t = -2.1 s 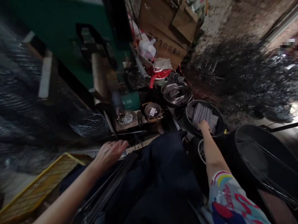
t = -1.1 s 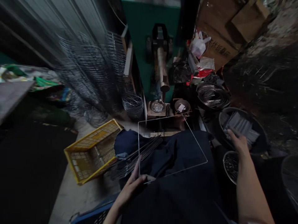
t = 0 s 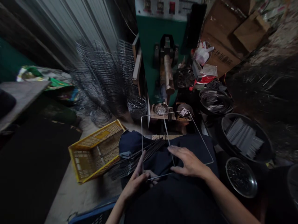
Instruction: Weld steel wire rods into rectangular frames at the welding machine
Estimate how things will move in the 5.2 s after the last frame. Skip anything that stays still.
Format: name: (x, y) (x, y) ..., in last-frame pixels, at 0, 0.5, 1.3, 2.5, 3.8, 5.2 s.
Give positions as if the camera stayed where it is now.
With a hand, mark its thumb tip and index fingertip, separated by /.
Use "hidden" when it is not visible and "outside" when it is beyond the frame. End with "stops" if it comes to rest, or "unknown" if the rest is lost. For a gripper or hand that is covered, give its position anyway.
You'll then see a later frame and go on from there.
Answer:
rectangular wire frame: (173, 141) (174, 140) (172, 139) (163, 94) (161, 91) hidden
short straight steel rod: (169, 141) (177, 136) (173, 135) (163, 90) (160, 90) hidden
left hand: (149, 172)/(143, 154) (149, 171)/(143, 151) (146, 172)/(141, 151) (147, 113)/(143, 101) (145, 113)/(140, 102) unknown
right hand: (173, 170)/(167, 150) (182, 166)/(178, 147) (182, 173)/(173, 152) (170, 102)/(169, 101) unknown

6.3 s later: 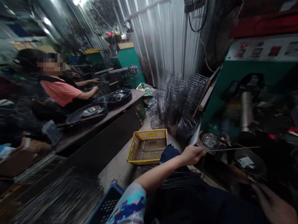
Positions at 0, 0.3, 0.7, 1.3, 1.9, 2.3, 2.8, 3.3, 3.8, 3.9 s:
rectangular wire frame: (226, 151) (223, 149) (230, 148) (232, 148) (231, 145) (228, 144) (226, 144) (236, 141) (237, 143) (230, 149)
small metal piece: hidden hidden (231, 153) (231, 152) (232, 148) (230, 146) (229, 146) (236, 144) (237, 145) hidden
left hand: (204, 153)/(203, 156) (203, 152)/(200, 155) (207, 155)/(206, 158) (209, 156)/(208, 160) (209, 154)/(209, 159) (208, 152)/(208, 157) (208, 151)/(207, 156) (214, 146)/(212, 152) (214, 147)/(212, 151) (211, 151)/(208, 153)
right hand: (255, 188)/(254, 186) (239, 176)/(238, 175) (230, 154)/(227, 158) (233, 153)/(230, 155) (232, 150)/(230, 153) (231, 147)/(229, 150) (231, 147)/(230, 152) (238, 146)/(236, 150) (229, 163)/(225, 169) (218, 179)/(217, 184)

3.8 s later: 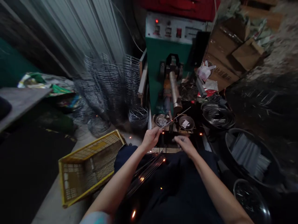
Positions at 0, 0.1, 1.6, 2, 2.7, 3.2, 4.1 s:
rectangular wire frame: (175, 119) (172, 126) hidden hidden hidden hidden hidden
right hand: (174, 138)/(173, 142) (171, 154)/(172, 157) (164, 174)/(166, 176) (169, 171)/(168, 170) (179, 172)/(177, 172) (179, 171)/(177, 171) (172, 160)/(169, 155)

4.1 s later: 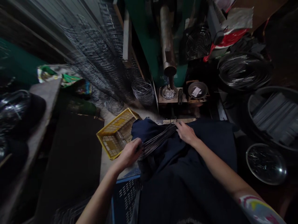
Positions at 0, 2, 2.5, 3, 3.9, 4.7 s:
rectangular wire frame: hidden (183, 134) (178, 147) (179, 138) (182, 132) (180, 131)
short straight steel rod: hidden hidden hidden (208, 134) (180, 129) (179, 127)
left hand: (142, 147)/(140, 150) (149, 152)/(152, 143) (148, 170)/(150, 153) (154, 167)/(149, 148) (154, 164)/(149, 145) (151, 166)/(145, 146)

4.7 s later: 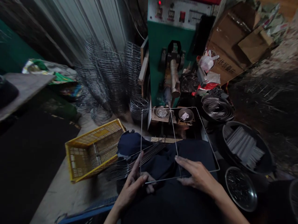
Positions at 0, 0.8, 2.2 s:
rectangular wire frame: (175, 142) (171, 114) (166, 93)
short straight steel rod: (175, 138) (172, 114) (166, 91)
left hand: (146, 173)/(139, 155) (151, 137)/(145, 123) (149, 108)/(144, 99)
right hand: (181, 179)/(174, 158) (175, 140)/(175, 125) (180, 95)/(181, 94)

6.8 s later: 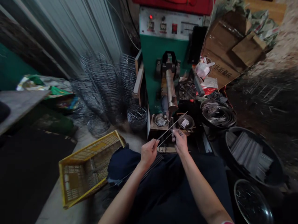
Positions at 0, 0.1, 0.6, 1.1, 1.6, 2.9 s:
rectangular wire frame: (171, 129) (172, 127) (170, 124) (167, 124) (166, 125) (156, 135)
short straight steel rod: (165, 139) (166, 137) (164, 134) (162, 132) hidden hidden
small metal piece: (173, 131) (173, 129) (172, 125) (169, 124) (168, 124) (157, 138)
left hand: (158, 142)/(157, 148) (158, 141)/(157, 148) (156, 141)/(156, 147) (155, 139)/(154, 146) (155, 138)/(154, 146) (142, 143)/(140, 146)
right hand: (173, 130)/(174, 134) (173, 129)/(174, 133) (171, 127)/(172, 130) (169, 125)/(171, 128) (169, 125)/(170, 129) (168, 173)/(169, 175)

